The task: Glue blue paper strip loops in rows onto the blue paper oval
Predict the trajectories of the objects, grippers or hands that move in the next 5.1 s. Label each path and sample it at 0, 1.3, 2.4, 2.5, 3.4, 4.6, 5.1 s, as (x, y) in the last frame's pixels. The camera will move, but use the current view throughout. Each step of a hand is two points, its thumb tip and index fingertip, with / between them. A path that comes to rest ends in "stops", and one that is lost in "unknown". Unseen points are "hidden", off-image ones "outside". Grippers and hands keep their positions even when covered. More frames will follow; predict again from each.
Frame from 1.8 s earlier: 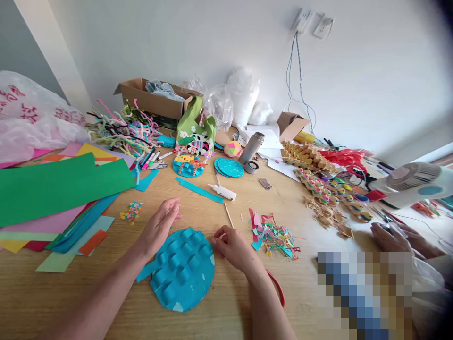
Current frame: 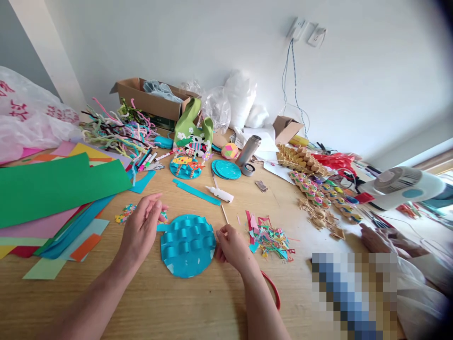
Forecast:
blue paper oval with loops: (188, 246) (188, 246) (190, 246) (189, 246) (193, 234) stops
blue paper strip: (198, 193) (203, 198) (215, 209) (215, 211) (211, 219) (191, 245) (191, 246)
left hand: (163, 200)/(163, 196) (182, 211)/(182, 223) (167, 221)/(166, 210) (161, 225)/(162, 216) (167, 214)/(168, 208) (160, 234)/(162, 224) (152, 248)/(173, 242)
right hand: (218, 233)/(215, 238) (208, 207)/(202, 204) (221, 214)/(221, 220) (219, 215)/(220, 222) (220, 226)/(219, 232) (192, 241)/(198, 250) (192, 242)/(196, 251)

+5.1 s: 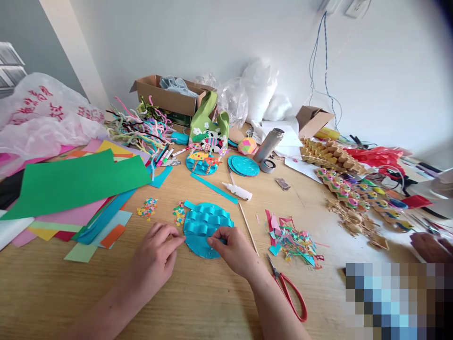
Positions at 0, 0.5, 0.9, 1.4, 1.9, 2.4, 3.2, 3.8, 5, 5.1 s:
left hand: (171, 242)/(191, 238) (171, 244)/(190, 239) (172, 246)/(190, 241) (172, 246)/(190, 239) (172, 248)/(190, 240) (173, 249)/(189, 242) (179, 249)/(191, 242) (173, 249)/(192, 238) (189, 242)/(193, 240) (189, 243)/(193, 242)
right hand: (209, 239)/(213, 248) (210, 240)/(212, 248) (209, 240)/(211, 246) (210, 240)/(210, 247) (210, 240)/(211, 246) (208, 238)/(209, 246) (207, 241)/(207, 246) (207, 241)/(207, 245) (203, 248)/(200, 249) (203, 248)/(201, 251)

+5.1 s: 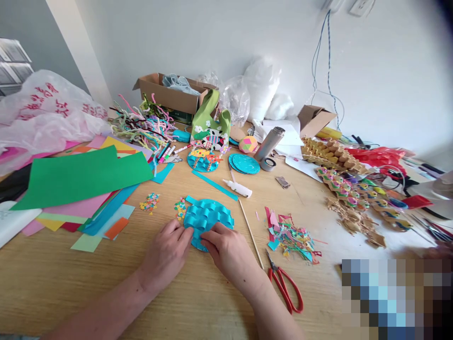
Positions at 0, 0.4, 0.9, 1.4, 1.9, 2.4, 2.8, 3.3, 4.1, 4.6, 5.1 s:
blue paper strip: (200, 236) (199, 236) (205, 238) (205, 239) (205, 239) (204, 239) (205, 239) (205, 238) (205, 239) (208, 238) (210, 237)
left hand: (190, 236)/(194, 235) (189, 239)/(193, 235) (181, 250)/(201, 235) (193, 252)/(202, 237) stops
right hand: (203, 241)/(201, 244) (203, 240)/(203, 242) (206, 242)/(207, 240) (205, 243)/(208, 241) (205, 244)/(208, 241) (205, 243)/(207, 242) (206, 243)/(208, 240) (207, 244)/(206, 238) (207, 242)/(206, 242) (214, 239)/(214, 232) (219, 243)/(215, 238)

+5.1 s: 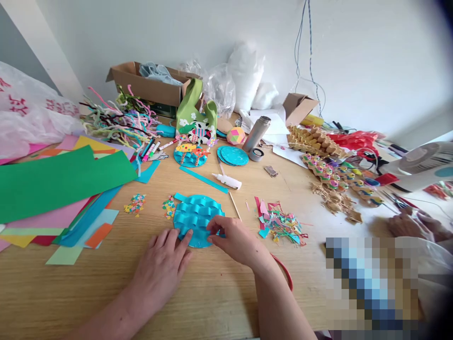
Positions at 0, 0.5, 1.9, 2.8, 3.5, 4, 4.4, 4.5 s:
right hand: (211, 238)/(207, 233) (211, 234)/(204, 230) (212, 232)/(207, 225) (212, 232)/(207, 226) (206, 232)/(190, 232) (208, 235)/(192, 236) stops

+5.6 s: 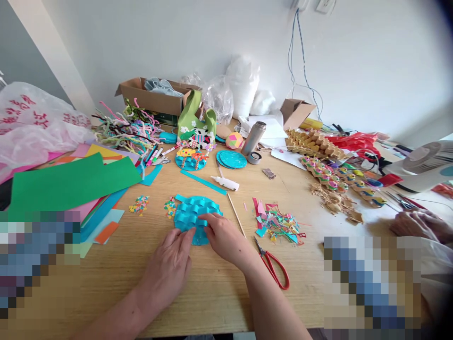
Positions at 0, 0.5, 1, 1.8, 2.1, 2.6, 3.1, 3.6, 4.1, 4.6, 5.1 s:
left hand: (182, 251)/(197, 229) (186, 254)/(202, 235) (190, 253)/(202, 234) (189, 255)/(198, 239) (186, 256)/(201, 241) (190, 256)/(197, 238) (189, 256)/(198, 241) (187, 257)/(197, 246) (189, 256)/(198, 236) (189, 257)/(202, 238) (192, 258)/(202, 235)

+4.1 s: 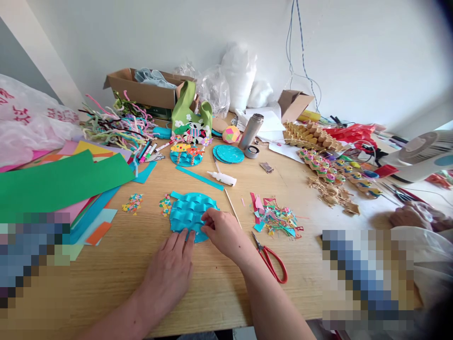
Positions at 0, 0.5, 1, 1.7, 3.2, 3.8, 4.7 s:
right hand: (207, 228)/(200, 223) (209, 227)/(202, 218) (208, 227)/(202, 218) (208, 228)/(202, 219) (207, 226)/(202, 219) (207, 226)/(202, 219) (221, 231)/(213, 225)

